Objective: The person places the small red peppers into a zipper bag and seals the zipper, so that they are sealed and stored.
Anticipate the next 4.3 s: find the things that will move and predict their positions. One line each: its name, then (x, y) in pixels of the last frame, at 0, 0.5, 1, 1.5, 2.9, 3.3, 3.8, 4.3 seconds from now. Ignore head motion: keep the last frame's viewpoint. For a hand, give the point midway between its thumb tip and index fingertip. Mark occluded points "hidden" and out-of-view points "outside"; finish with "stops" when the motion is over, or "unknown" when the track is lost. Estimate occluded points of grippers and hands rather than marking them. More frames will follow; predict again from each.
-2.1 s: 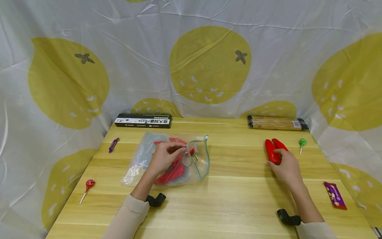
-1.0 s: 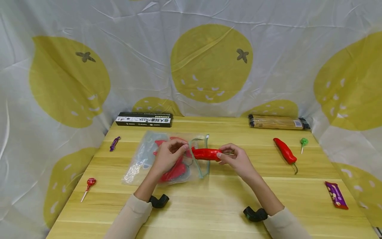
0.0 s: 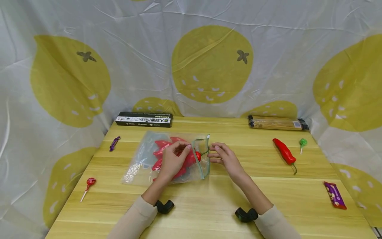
small red pepper: (285, 151) (285, 151) (285, 151) (285, 151) (259, 146) (219, 150) (193, 152) (186, 153)
right hand: (210, 146) (213, 146) (202, 150) (246, 149) (268, 149) (229, 152) (203, 149) (194, 149)

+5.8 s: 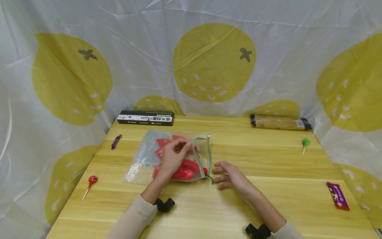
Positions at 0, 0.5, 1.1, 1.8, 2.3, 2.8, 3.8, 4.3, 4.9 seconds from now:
clear zipper bag: (170, 157) (170, 157) (170, 156) (171, 157) (204, 158) (220, 144) (208, 153) (208, 154) (211, 151)
left hand: (187, 144) (187, 144) (188, 144) (187, 144) (192, 143) (197, 131) (198, 123) (193, 121) (165, 116)
right hand: (214, 165) (218, 158) (205, 148) (206, 163) (226, 128) (221, 103) (202, 119) (206, 123) (251, 118)

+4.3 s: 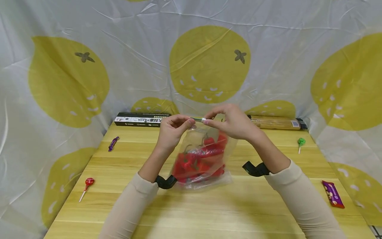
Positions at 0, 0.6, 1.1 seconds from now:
left hand: (189, 121) (160, 116) (175, 119)
right hand: (200, 123) (245, 117) (221, 117)

